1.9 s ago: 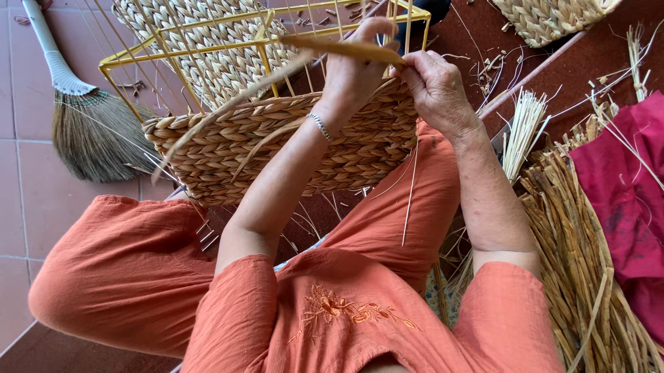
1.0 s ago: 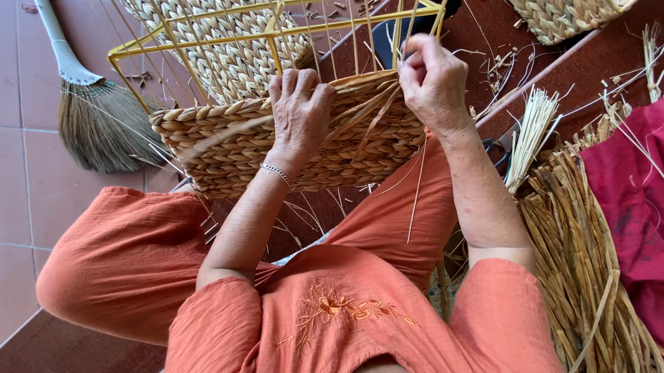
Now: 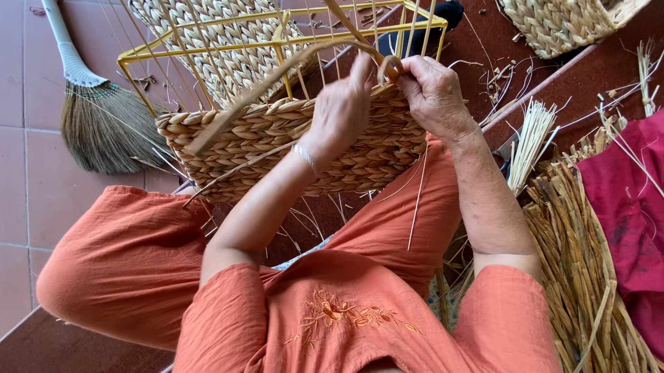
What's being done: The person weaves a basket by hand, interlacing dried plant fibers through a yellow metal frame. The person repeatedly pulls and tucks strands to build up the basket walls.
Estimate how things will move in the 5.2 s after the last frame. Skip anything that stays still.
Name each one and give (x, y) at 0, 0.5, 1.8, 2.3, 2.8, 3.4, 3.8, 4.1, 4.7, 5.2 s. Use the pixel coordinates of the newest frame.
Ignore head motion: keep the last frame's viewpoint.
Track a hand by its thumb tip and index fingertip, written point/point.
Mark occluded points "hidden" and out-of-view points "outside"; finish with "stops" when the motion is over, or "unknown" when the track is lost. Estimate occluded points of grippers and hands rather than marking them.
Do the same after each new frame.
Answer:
left hand: (362, 91)/(368, 57) (376, 123)/(380, 111) (353, 95)/(362, 84) (338, 69)/(345, 71) (334, 97)/(325, 62) (312, 135)/(294, 118) (305, 162)/(294, 150) (241, 155)/(248, 138) (324, 108)/(327, 94) (347, 60)/(346, 62)
right hand: (395, 74)/(396, 72) (382, 72)/(385, 67) (373, 76)/(375, 75) (378, 74)/(378, 69) (367, 88)/(369, 87) (363, 62)/(369, 56) (350, 78)/(343, 78) (358, 62)/(350, 65) (364, 95)/(351, 83) (365, 85)/(357, 77)

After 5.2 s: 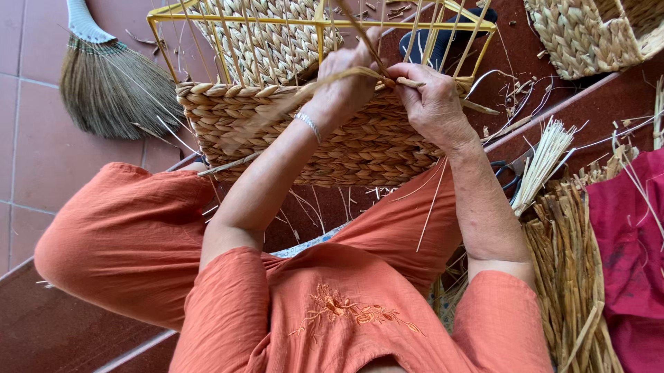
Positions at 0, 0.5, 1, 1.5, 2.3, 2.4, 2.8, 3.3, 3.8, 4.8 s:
left hand: (378, 54)/(376, 56) (361, 119)/(371, 103) (348, 80)/(340, 78) (338, 99)/(333, 102) (343, 59)/(348, 67) (336, 89)/(346, 91) (333, 89)/(326, 75) (330, 115)/(328, 101) (329, 88)/(334, 88) (317, 82)/(316, 66)
right hand: (396, 82)/(389, 72) (379, 73)/(377, 66) (384, 61)/(389, 57) (383, 83)/(376, 70) (377, 71)/(374, 68) (372, 72)/(369, 69) (368, 78)/(370, 80) (358, 59)/(352, 59) (358, 81)/(359, 76) (354, 76)/(353, 75)

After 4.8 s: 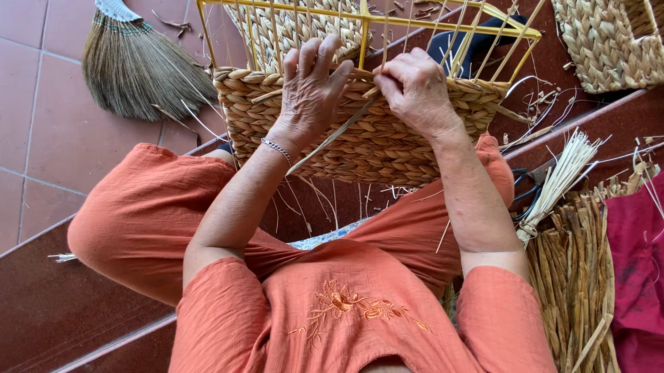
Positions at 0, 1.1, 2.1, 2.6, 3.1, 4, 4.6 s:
partly woven basket on yellow metal frame: (358, 102) (348, 97) (369, 94) (391, 113) (375, 116) (366, 111) (363, 112)
dried plant fiber strand: hidden (579, 234) (573, 200) (363, 134) (299, 66) (292, 80) (288, 84)
left hand: (344, 80)/(345, 63) (291, 77)/(289, 75) (333, 90)/(335, 84) (285, 73)/(301, 74) (331, 62)/(323, 66) (348, 130)/(344, 121) (364, 91)/(370, 79)
right hand: (382, 76)/(381, 75) (577, 225)/(583, 224) (559, 205)/(575, 208) (413, 140)/(412, 136) (399, 79)/(405, 77) (394, 73)/(390, 66) (386, 79)/(387, 69)

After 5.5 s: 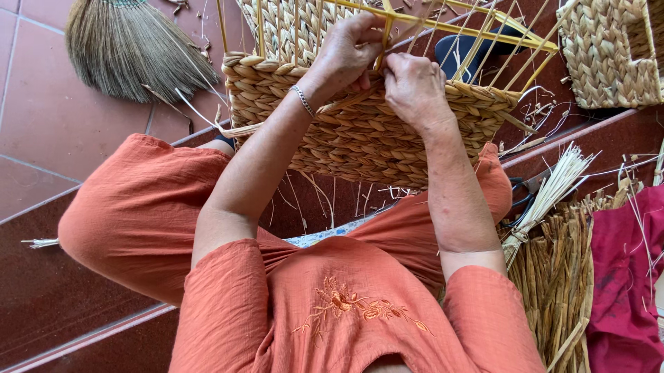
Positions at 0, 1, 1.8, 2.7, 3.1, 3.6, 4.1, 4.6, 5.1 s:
partly woven basket on yellow metal frame: (368, 95) (371, 100) (375, 101) (375, 92) (408, 105) (408, 105) (392, 98) stops
dried plant fiber strand: hidden hidden hidden (550, 247) (546, 202) (395, 128) (167, 17) (287, 61) (285, 61)
left hand: (377, 44)/(386, 24) (357, 61)/(353, 64) (277, 62)/(282, 67) (249, 84)/(244, 73) (377, 159)/(378, 150) (341, 79)/(365, 87) (274, 23)/(267, 16) (386, 75)/(382, 67) (340, 104)/(349, 86)
right hand: (391, 69)/(387, 70) (425, 83)/(424, 80) (573, 158)/(577, 156) (543, 243)/(553, 248) (538, 201)/(551, 205) (432, 151)/(433, 145) (389, 87)/(378, 75) (405, 82)/(404, 73) (389, 61)/(380, 58)

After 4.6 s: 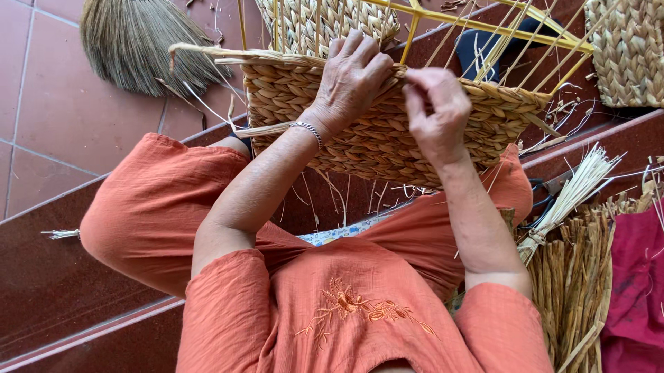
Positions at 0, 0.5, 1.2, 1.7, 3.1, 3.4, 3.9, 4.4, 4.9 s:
dried plant fiber strand: (316, 117) (315, 106) (307, 27) (299, 53) hidden hidden hidden hidden hidden
dried plant fiber strand: (285, 57) (284, 58) (264, 58) (295, 96) outside outside (203, 11) (194, 80) (272, 55)
left hand: (389, 72)/(385, 64) (341, 101)/(350, 83) (371, 40)/(369, 42) (327, 71)/(356, 86) (349, 56)/(352, 51) (356, 25)/(351, 30) (339, 75)/(330, 44) (294, 65)/(284, 58) (308, 84)/(305, 81)
right hand: (408, 81)/(407, 71) (392, 57)/(383, 55) (394, 69)/(388, 58) (385, 56)/(388, 43) (380, 67)/(374, 62) (387, 71)/(380, 61) (354, 59)/(349, 61) (366, 46)/(367, 53) (358, 50)/(350, 46)

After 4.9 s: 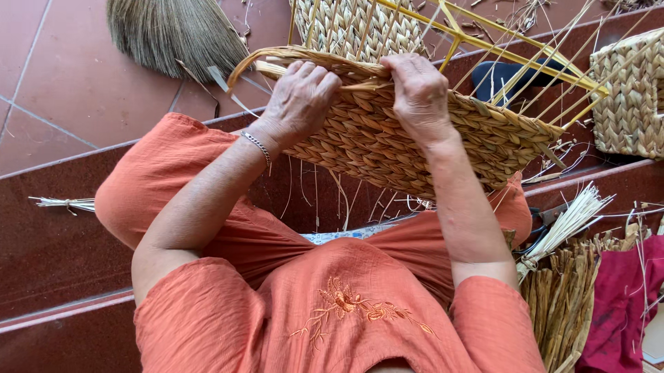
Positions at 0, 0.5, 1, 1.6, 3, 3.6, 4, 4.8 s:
dried plant fiber strand: (306, 55) (316, 30) (313, 30) (306, 17) hidden hidden hidden hidden
left hand: (334, 88)/(331, 85) (362, 66)/(373, 50) (348, 42)/(352, 45) (337, 68)/(361, 79) (337, 50)/(341, 44) (308, 34)/(329, 50) (323, 58)/(318, 31) (302, 41)/(303, 41)
right hand: (390, 63)/(383, 58) (391, 71)/(385, 71) (387, 61)/(382, 56) (382, 59)/(385, 54) (363, 61)/(365, 61) (369, 55)/(367, 47) (356, 70)/(360, 72) (349, 73)/(349, 55)

